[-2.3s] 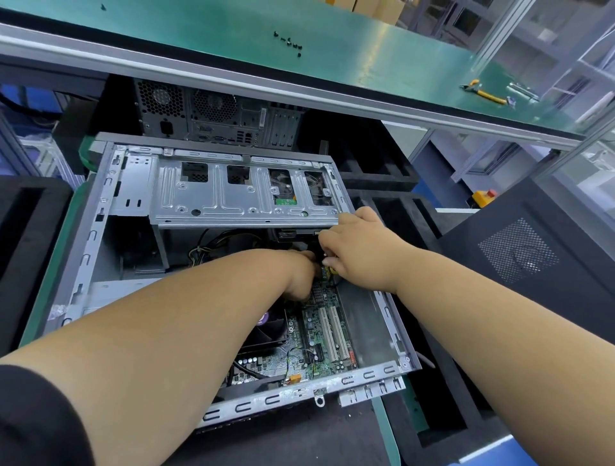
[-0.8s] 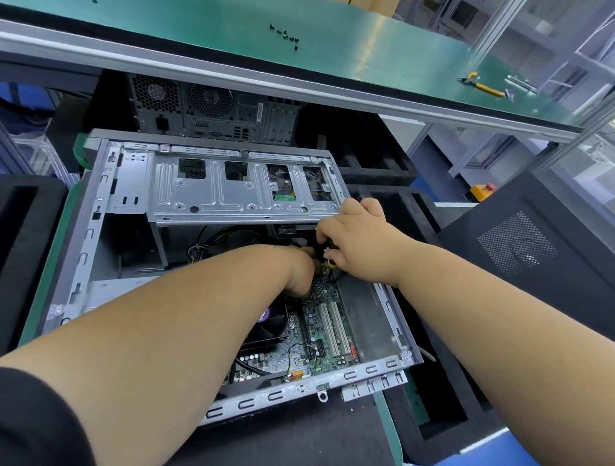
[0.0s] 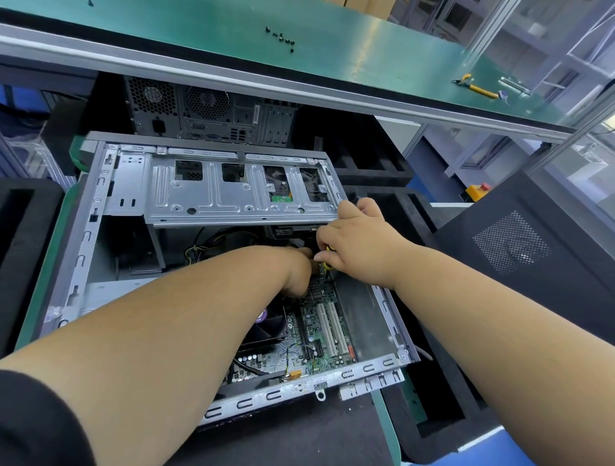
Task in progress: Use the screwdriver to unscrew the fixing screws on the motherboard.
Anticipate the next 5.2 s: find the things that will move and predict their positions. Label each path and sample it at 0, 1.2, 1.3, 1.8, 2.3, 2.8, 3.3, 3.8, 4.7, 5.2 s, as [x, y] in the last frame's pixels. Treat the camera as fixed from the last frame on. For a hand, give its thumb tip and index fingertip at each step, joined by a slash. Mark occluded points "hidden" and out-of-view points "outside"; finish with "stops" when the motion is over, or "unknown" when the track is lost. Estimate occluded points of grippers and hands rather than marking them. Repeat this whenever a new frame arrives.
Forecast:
right hand: [312, 253]/[325, 244] [323, 251]/[320, 236] [314, 252]/[325, 239] [310, 254]/[325, 240] [312, 251]/[326, 242] [311, 253]/[325, 241] [312, 253]/[325, 244] [314, 257]/[327, 245] [320, 258]/[324, 241] [335, 260]/[327, 246]

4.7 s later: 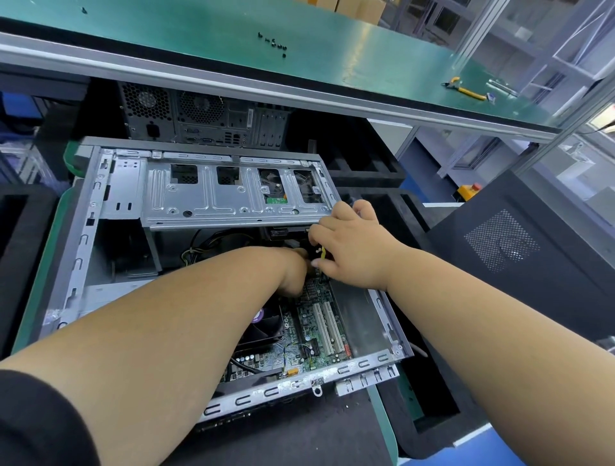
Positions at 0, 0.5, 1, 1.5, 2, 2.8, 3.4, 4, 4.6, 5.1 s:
yellow and black screwdriver: [322, 256] [325, 259] [358, 243] [421, 237] [436, 224] [452, 228] [478, 209] [525, 249] [406, 233] [281, 244]
left hand: [296, 286]/[301, 267] [298, 286]/[311, 267] [313, 274]/[313, 270] [320, 274]/[315, 272] [317, 277]/[312, 279] [319, 277]/[310, 270] [353, 231]/[349, 230] [468, 298]/[456, 296] [309, 250]/[313, 252] [210, 239]/[212, 238]
right hand: [315, 257]/[318, 241] [329, 259]/[322, 246] [368, 238]/[370, 234] [437, 228]/[439, 226] [448, 216]/[453, 215] [464, 222]/[464, 223] [487, 204]/[493, 206] [537, 240]/[540, 246] [416, 218]/[415, 231] [276, 220]/[280, 234]

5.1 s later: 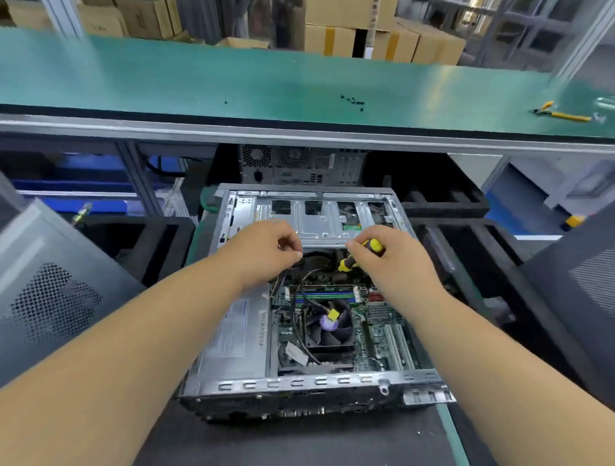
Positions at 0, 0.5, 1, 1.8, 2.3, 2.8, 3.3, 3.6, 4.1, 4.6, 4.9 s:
yellow and black screwdriver: [354, 259] [376, 273] [402, 320] [389, 340] [392, 341] [392, 348] [387, 358] [395, 352] [394, 348] [389, 355] [388, 359]
left hand: [299, 254]/[300, 253] [313, 280]/[313, 272] [377, 318]/[374, 308] [370, 355]/[365, 336] [369, 353]/[361, 337] [364, 363]/[360, 340] [357, 360]/[364, 338] [356, 357]/[363, 337] [358, 357]/[362, 336] [363, 361]/[362, 339] [363, 361]/[364, 343]
right hand: [350, 240]/[353, 252] [366, 255]/[377, 264] [383, 308]/[392, 308] [368, 340]/[371, 338] [371, 341]/[375, 339] [377, 354]/[377, 345] [395, 371]/[380, 330] [387, 354]/[387, 336] [378, 349]/[380, 338] [383, 348]/[367, 346] [382, 351]/[376, 336]

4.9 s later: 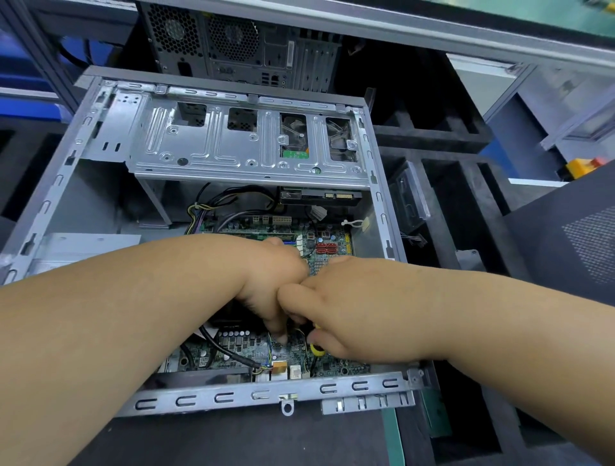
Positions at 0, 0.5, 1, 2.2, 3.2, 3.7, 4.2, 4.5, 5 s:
yellow and black screwdriver: [316, 344] [313, 351] [321, 342] [319, 340] [314, 338] [322, 334] [317, 336] [318, 334] [326, 329]
right hand: [309, 333]/[306, 312] [305, 341]/[305, 322] [327, 354]/[323, 316] [319, 342]/[303, 332] [306, 340]/[297, 324] [299, 339]/[306, 319] [304, 346]/[311, 329] [311, 340]/[301, 323] [299, 327]/[315, 314]

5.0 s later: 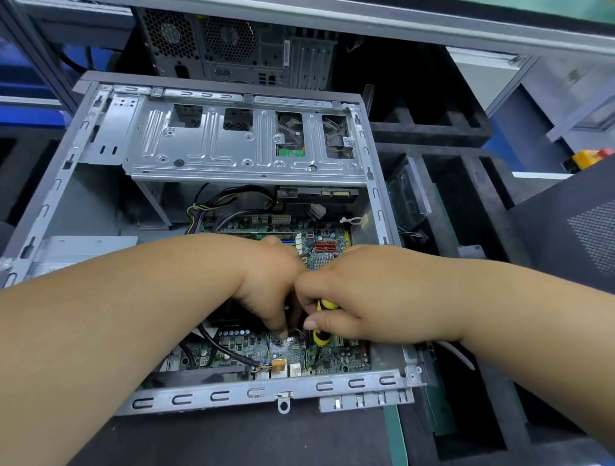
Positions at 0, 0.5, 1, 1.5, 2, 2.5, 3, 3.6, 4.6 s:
yellow and black screwdriver: [323, 329] [370, 254] [459, 203] outside [501, 185] [348, 323] [339, 330] [340, 334] [353, 344]
left hand: [293, 334]/[296, 311] [301, 325]/[335, 295] [355, 270]/[359, 264] [514, 332]/[512, 327] [400, 268]/[407, 268] [312, 292]/[315, 284] [316, 292]/[328, 282] [311, 290]/[322, 284] [310, 294]/[329, 286]
right hand: [296, 327]/[312, 314] [353, 219]/[365, 232] [491, 142]/[480, 177] outside [555, 135]/[532, 170] [321, 304]/[334, 296] [322, 311]/[334, 305] [322, 316]/[335, 308] [334, 344]/[357, 330]

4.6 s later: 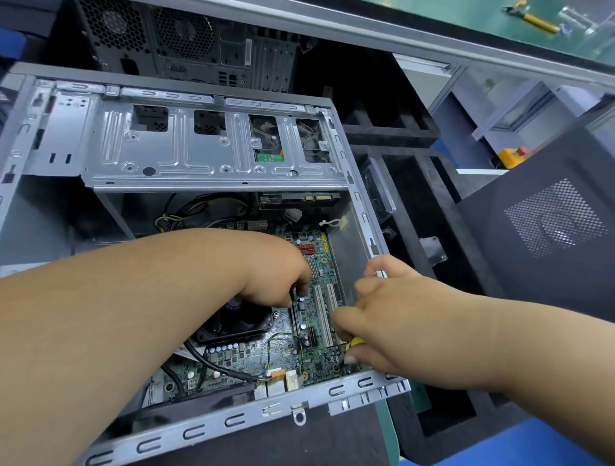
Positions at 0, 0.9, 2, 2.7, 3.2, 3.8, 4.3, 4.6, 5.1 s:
left hand: [298, 298]/[314, 288] [297, 299]/[311, 289] [296, 300]/[307, 291] [295, 302]/[303, 293] stops
right hand: [337, 346]/[352, 329] [337, 338]/[341, 319] [330, 339]/[338, 320] [340, 334]/[330, 318] [329, 328]/[332, 307] [328, 328]/[328, 309] [339, 332]/[316, 308] [326, 330]/[319, 308] [348, 327]/[323, 312]

